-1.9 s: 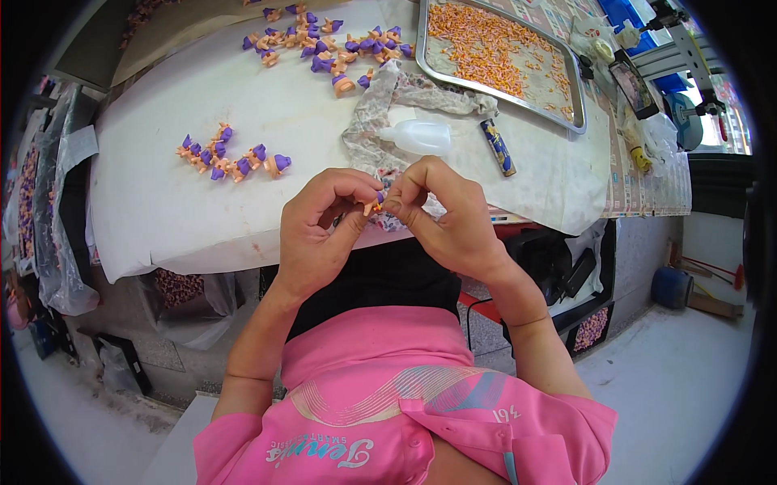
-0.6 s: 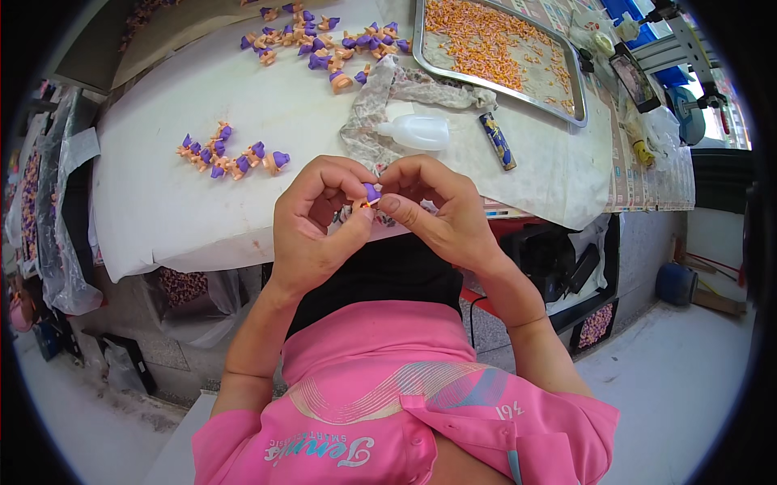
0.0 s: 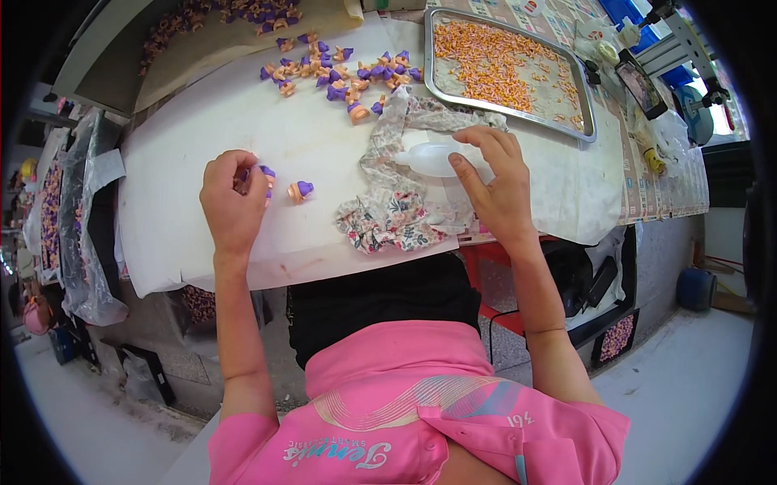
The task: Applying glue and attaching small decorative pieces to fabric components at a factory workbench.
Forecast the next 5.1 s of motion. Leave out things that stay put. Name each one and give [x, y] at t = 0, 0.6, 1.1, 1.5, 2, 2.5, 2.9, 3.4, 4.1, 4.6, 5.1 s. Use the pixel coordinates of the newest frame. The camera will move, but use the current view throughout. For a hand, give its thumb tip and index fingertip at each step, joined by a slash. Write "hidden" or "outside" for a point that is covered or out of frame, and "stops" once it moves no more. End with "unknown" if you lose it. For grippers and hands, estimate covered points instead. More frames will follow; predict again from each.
translucent white glue bottle: [433, 160] [436, 169] [465, 179] [463, 207] [456, 212] [455, 213] [456, 211] [453, 169] [432, 161] stops
purple and peach toy figurine: hidden [294, 81] [333, 137] [372, 200] [374, 204] [375, 205] [375, 206] [387, 199] [403, 222] [386, 231] [384, 230]
left hand: [255, 170]/[252, 162] [283, 85]/[291, 73] [335, 144]/[332, 132] [374, 209]/[367, 191] [378, 213]/[368, 196] [380, 214]/[370, 198] [379, 215]/[369, 199] [387, 207]/[377, 192] [406, 231]/[390, 215] [387, 238]/[378, 220] [385, 237]/[381, 217]
right hand: [458, 158]/[463, 137] [439, 185]/[446, 152] [457, 194]/[469, 164] [439, 230]/[464, 192] [432, 234]/[455, 197] [433, 237]/[456, 199] [432, 231]/[454, 196] [460, 176]/[475, 154] [482, 64]/[478, 58] [461, 68]/[463, 64] [404, 242]/[408, 228]

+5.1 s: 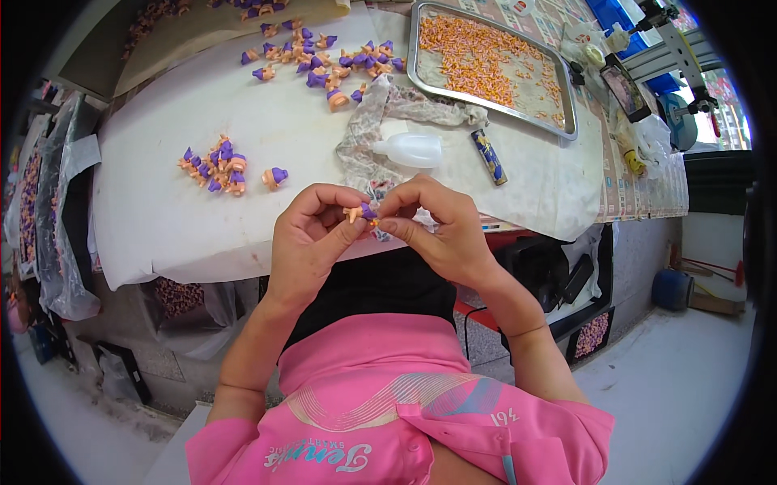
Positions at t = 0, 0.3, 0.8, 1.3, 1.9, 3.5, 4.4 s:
translucent white glue bottle: [412, 150] [412, 150] [412, 150] [412, 150] [412, 150] [414, 155] [444, 201]
purple and peach toy figurine: [361, 213] [367, 220] [370, 225] [372, 234] [376, 236] hidden hidden
purple and peach toy figurine: [263, 73] [263, 73] [263, 73] [263, 73] [263, 73] [259, 78] [357, 183]
tiny orange decorative piece: [375, 223] [373, 225] [373, 229] [374, 237] [372, 241] hidden hidden
left hand: [363, 221]/[359, 199] [369, 224]/[367, 208] [367, 229]/[367, 214] [370, 239]/[370, 226] [371, 245]/[373, 235] [266, 74]/[271, 59] [361, 186]/[355, 168]
right hand: [383, 227]/[387, 212] [383, 227]/[391, 214] [388, 228]/[403, 224] [391, 236]/[410, 232] [384, 241]/[398, 220] [421, 166]/[432, 133] [421, 213]/[448, 176]

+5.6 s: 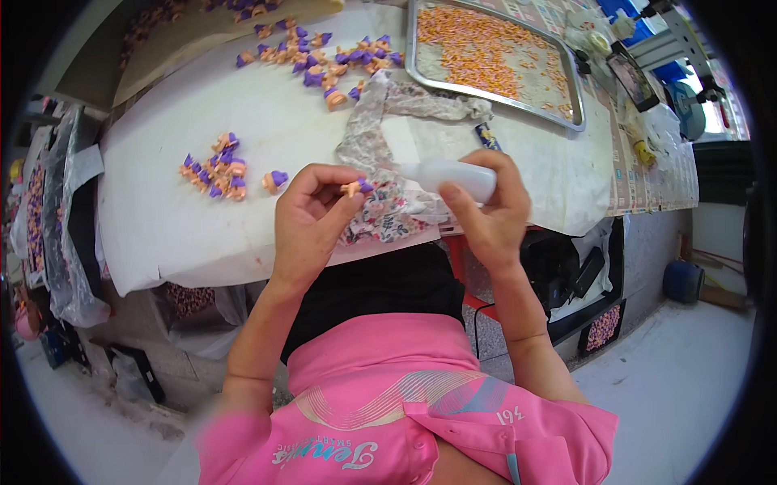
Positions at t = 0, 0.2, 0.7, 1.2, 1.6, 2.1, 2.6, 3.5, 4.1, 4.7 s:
translucent white glue bottle: [454, 179] [405, 167] [403, 159] stops
purple and peach toy figurine: [357, 188] [354, 184] [358, 199] [346, 212] [328, 224] [324, 238] [324, 244] [343, 247] [338, 241] hidden
tiny orange decorative piece: hidden hidden hidden hidden [407, 109] [340, 232] [341, 239] [351, 247] [343, 244] hidden
left hand: [359, 195]/[354, 178] [348, 196]/[341, 177] [352, 211]/[341, 193] [344, 222]/[336, 205] [331, 227]/[327, 209] [337, 241]/[332, 221] [339, 251]/[331, 227] [351, 251]/[346, 237] [345, 249]/[338, 235] [239, 194]/[238, 182]
right hand: [443, 188]/[464, 163] [417, 172]/[431, 152] [454, 69]/[451, 62] [439, 48]/[441, 47] [415, 110]/[409, 112] [352, 232]/[347, 223] [350, 237]/[350, 228] [365, 245]/[367, 238] [359, 246]/[359, 230] [375, 235]/[374, 223]

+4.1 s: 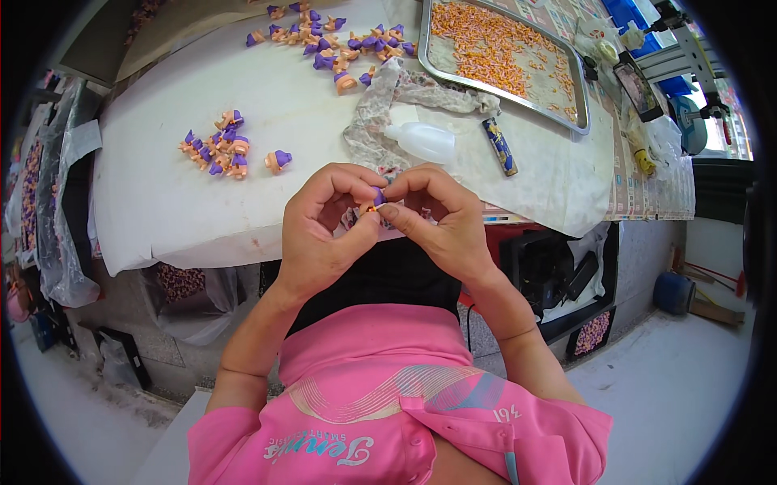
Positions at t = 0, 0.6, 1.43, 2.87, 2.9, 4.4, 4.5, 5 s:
translucent white glue bottle: [425, 142] [425, 142] [425, 144] [449, 194] [449, 194] [420, 144] [423, 135] [423, 135]
purple and peach toy figurine: [345, 81] [345, 81] [352, 78] [362, 177] [363, 177] [330, 179] [327, 179] [338, 181]
left hand: [376, 214]/[372, 197] [260, 149]/[263, 135] [344, 69]/[366, 59] [359, 181]/[360, 162] [359, 180]/[360, 162] [362, 165]/[361, 144] [360, 164]/[358, 143] unknown
right hand: [388, 214]/[390, 197] [407, 204]/[407, 191] [435, 153]/[446, 117] [424, 209]/[450, 169] [424, 208]/[450, 169] [451, 125]/[455, 111] [470, 95]/[471, 82] [476, 47]/[477, 48]

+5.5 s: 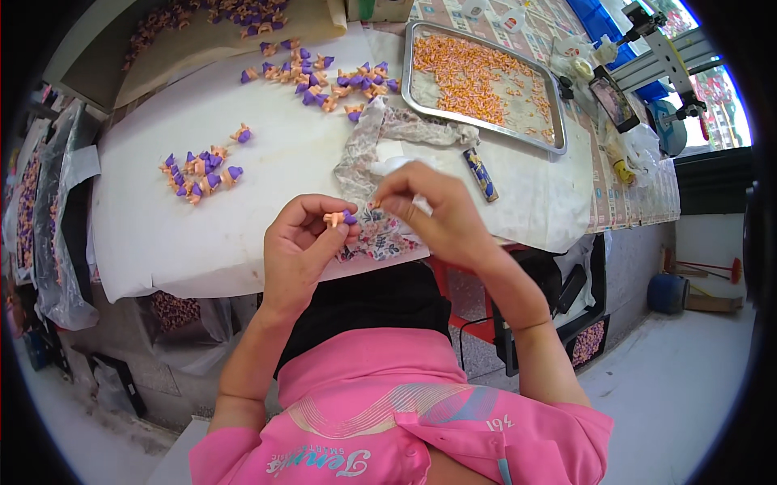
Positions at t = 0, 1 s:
purple and peach toy figurine: [340, 218] [368, 244]
tiny orange decorative piece: [374, 205] [373, 244]
left hand: [341, 222]/[342, 207] [370, 250]/[375, 230]
right hand: [388, 204]/[385, 196] [383, 245]/[400, 237]

